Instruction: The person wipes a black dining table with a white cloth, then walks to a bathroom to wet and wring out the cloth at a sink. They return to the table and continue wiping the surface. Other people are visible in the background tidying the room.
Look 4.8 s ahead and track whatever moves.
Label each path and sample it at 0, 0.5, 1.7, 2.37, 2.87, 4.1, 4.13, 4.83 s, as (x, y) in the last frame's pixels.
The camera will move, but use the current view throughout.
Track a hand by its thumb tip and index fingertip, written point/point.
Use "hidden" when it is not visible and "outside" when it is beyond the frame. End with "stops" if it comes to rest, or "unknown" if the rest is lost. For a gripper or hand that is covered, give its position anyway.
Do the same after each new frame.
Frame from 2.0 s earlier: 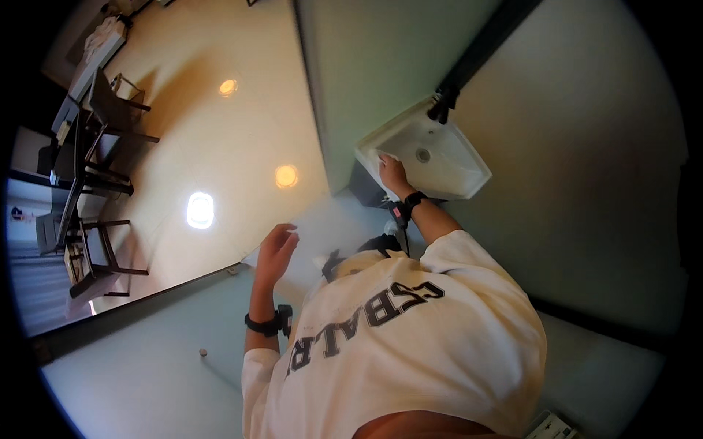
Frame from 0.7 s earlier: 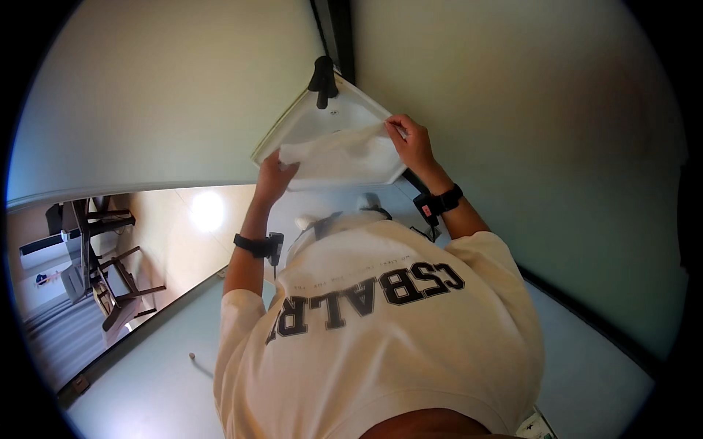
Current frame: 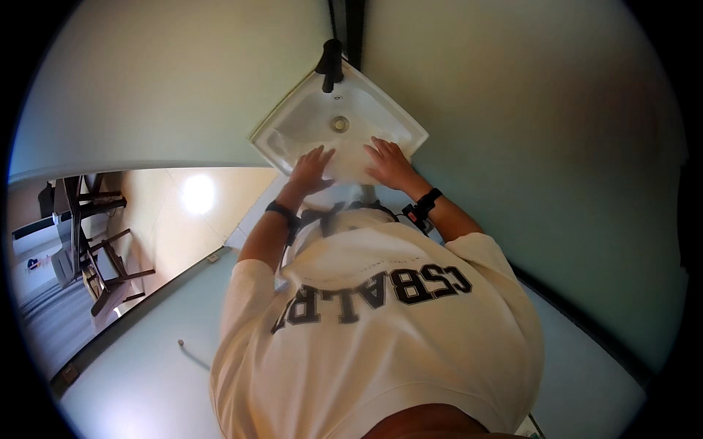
white cloth: (347, 160) (336, 166) (289, 144) (286, 151) (342, 167) (368, 146) (368, 147) (370, 157)
left hand: (329, 180)/(332, 149) (332, 182)/(335, 162) (291, 160)/(293, 145) (290, 170)/(292, 155) (328, 182)/(327, 166) (338, 174)/(336, 168) (335, 174)/(334, 169) (334, 167)/(340, 166)
right hand: (367, 168)/(368, 150) (363, 179)/(363, 162) (301, 168)/(307, 163) (311, 173)/(317, 165) (372, 173)/(377, 172) (373, 112)/(375, 112) (372, 112)/(375, 112) (385, 137)/(386, 136)

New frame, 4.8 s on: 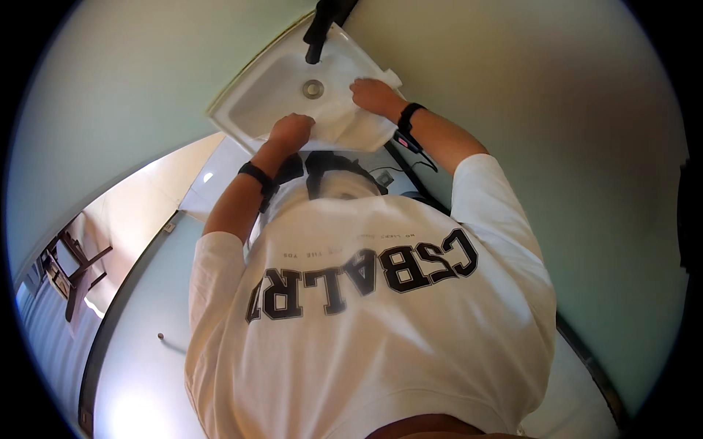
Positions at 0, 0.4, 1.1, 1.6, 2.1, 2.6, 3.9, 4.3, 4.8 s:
white cloth: (343, 119) (315, 110) (266, 107) (246, 116) (292, 69) (322, 71) (244, 117) (300, 89) (345, 132)
left hand: (306, 128)/(312, 126) (270, 122)/(277, 117) (246, 133)/(251, 125) (239, 142)/(247, 131) (239, 143)/(243, 122) (243, 142)/(242, 123) (237, 152)/(232, 134) (237, 156)/(231, 139) (242, 143)/(239, 127)
right hand: (360, 97)/(360, 97) (336, 79)/(338, 78) (272, 67)/(283, 73) (245, 94)/(257, 101) (299, 69)/(301, 53) (332, 64)/(345, 55) (263, 131)/(250, 123) (312, 88)/(310, 79) (331, 127)/(339, 128)

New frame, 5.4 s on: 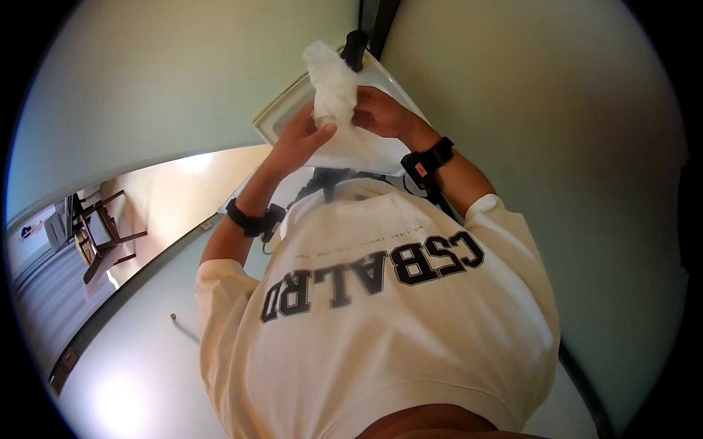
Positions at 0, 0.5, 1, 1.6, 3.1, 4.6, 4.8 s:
white cloth: (333, 90) (308, 115) (254, 161) (183, 253) (116, 176) (77, 184) (72, 185)
left hand: (330, 120)/(329, 101) (322, 111)/(319, 102) (249, 167)/(262, 158) (171, 267)/(179, 257) (100, 187)/(108, 182) (75, 193)/(76, 197) (73, 198)/(73, 199)
right hand: (347, 96)/(330, 95) (320, 122)/(318, 110) (276, 172)/(267, 156) (199, 243)/(177, 230) (113, 156)/(115, 152) (77, 170)/(77, 171) (69, 173)/(70, 171)

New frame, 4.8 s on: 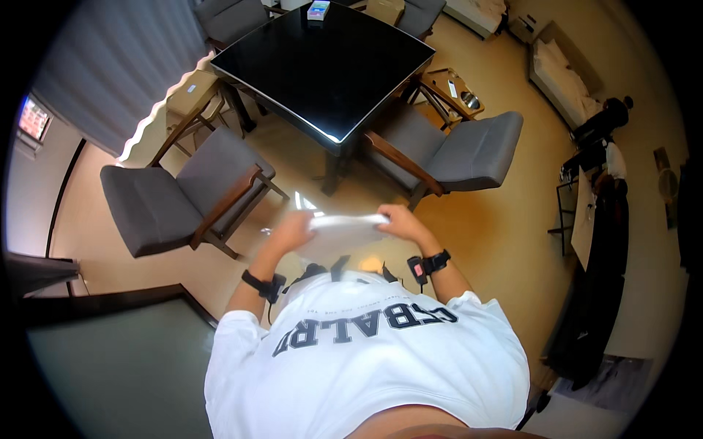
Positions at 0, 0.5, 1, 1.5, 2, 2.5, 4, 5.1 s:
white cloth: (347, 230) (321, 151) (319, 115) (327, 118) (332, 109) stops
left hand: (316, 232)/(311, 220) (287, 143)/(290, 137) (292, 93)/(290, 87) (300, 107)/(310, 102) (314, 82)/(312, 85) (291, 107)/(291, 99) (272, 107)/(268, 108) (329, 106)/(338, 91)
right hand: (377, 227)/(378, 219) (361, 149)/(363, 150) (359, 115)/(359, 121) (377, 125)/(378, 127) (363, 126)/(367, 126) (345, 155)/(354, 161) (353, 135)/(364, 137) (343, 117)/(362, 109)

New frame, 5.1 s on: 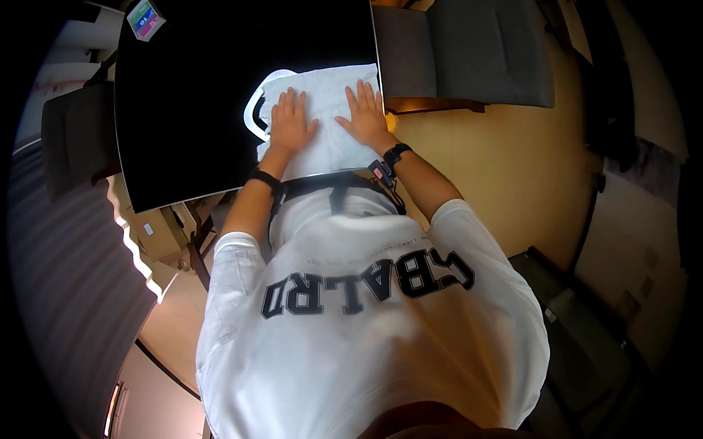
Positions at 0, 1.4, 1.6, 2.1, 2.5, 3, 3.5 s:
white cloth: (325, 121) (314, 121) (311, 122) (303, 112) (323, 113) (356, 117) (352, 117)
left hand: (313, 120)/(302, 93) (322, 124)/(318, 103) (316, 128)/(312, 107) (310, 123)/(304, 105) (328, 125)/(320, 107) (358, 131)/(354, 112) (356, 130)/(354, 113)
right hand: (339, 116)/(349, 87) (328, 126)/(328, 99) (322, 131)/(323, 103) (313, 121)/(310, 97) (334, 120)/(331, 101) (369, 131)/(368, 113) (362, 129)/(363, 113)

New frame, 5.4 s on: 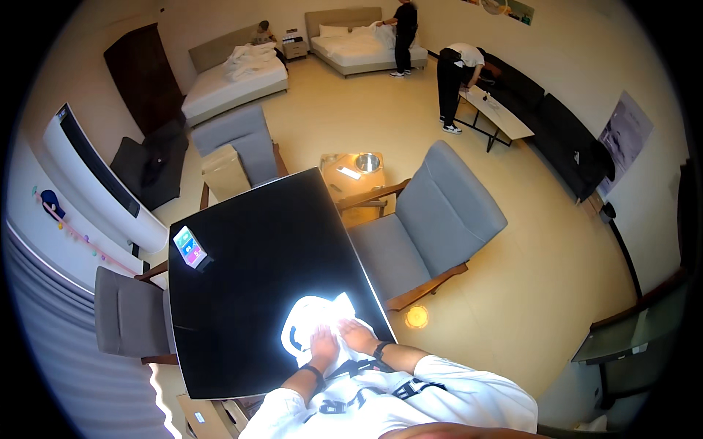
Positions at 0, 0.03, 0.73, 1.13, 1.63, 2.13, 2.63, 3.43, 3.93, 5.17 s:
white cloth: (333, 331) (335, 331) (376, 324) (376, 325) (343, 329) (301, 325) (300, 328) (371, 341) (375, 339) (344, 323)
left hand: (335, 335)/(327, 324) (337, 335)/(329, 324) (381, 331)/(376, 317) (378, 332)/(377, 321) (340, 336)/(338, 325) unknown
right hand: (343, 334)/(337, 324) (346, 334)/(340, 324) (389, 332)/(387, 322) (387, 330)/(384, 319) (351, 330)/(347, 321) (307, 326)/(303, 316) (308, 327)/(305, 320) (381, 348)/(376, 341) (383, 348)/(381, 342) (311, 373)/(307, 362)

